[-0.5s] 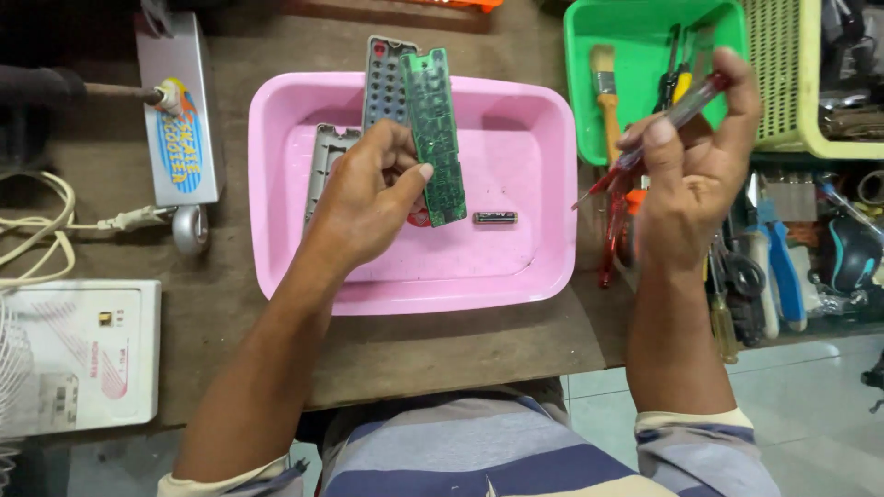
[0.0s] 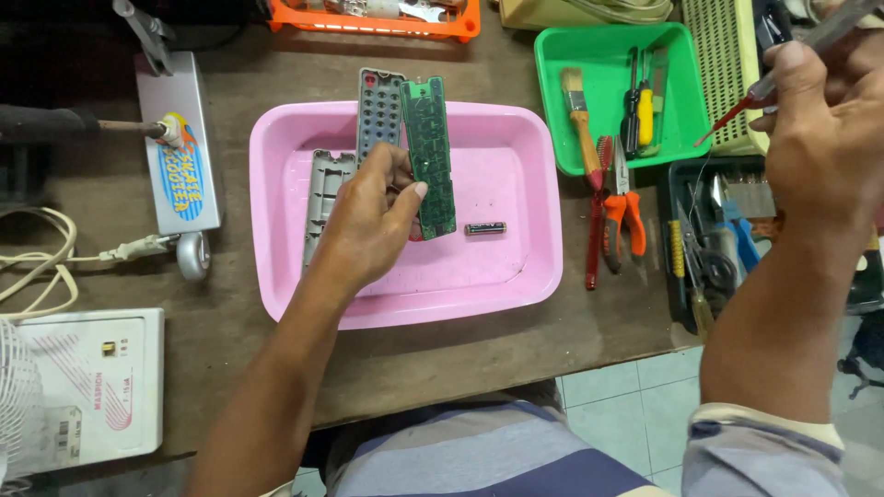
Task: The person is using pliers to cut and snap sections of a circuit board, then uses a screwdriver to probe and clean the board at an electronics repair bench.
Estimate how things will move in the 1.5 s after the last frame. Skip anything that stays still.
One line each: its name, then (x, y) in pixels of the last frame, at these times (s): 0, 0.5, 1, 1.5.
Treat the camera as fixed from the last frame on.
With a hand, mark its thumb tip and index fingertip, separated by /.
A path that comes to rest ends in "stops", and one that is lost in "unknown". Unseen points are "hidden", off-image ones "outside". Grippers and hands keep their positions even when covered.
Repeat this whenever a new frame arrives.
red and clear tester screwdriver: (787, 69) (725, 62) (683, 51) (616, 114)
right hand: (792, 52)/(813, 13) (724, 24)/outside (660, 52)/(697, 36) (659, 140)/(647, 115)

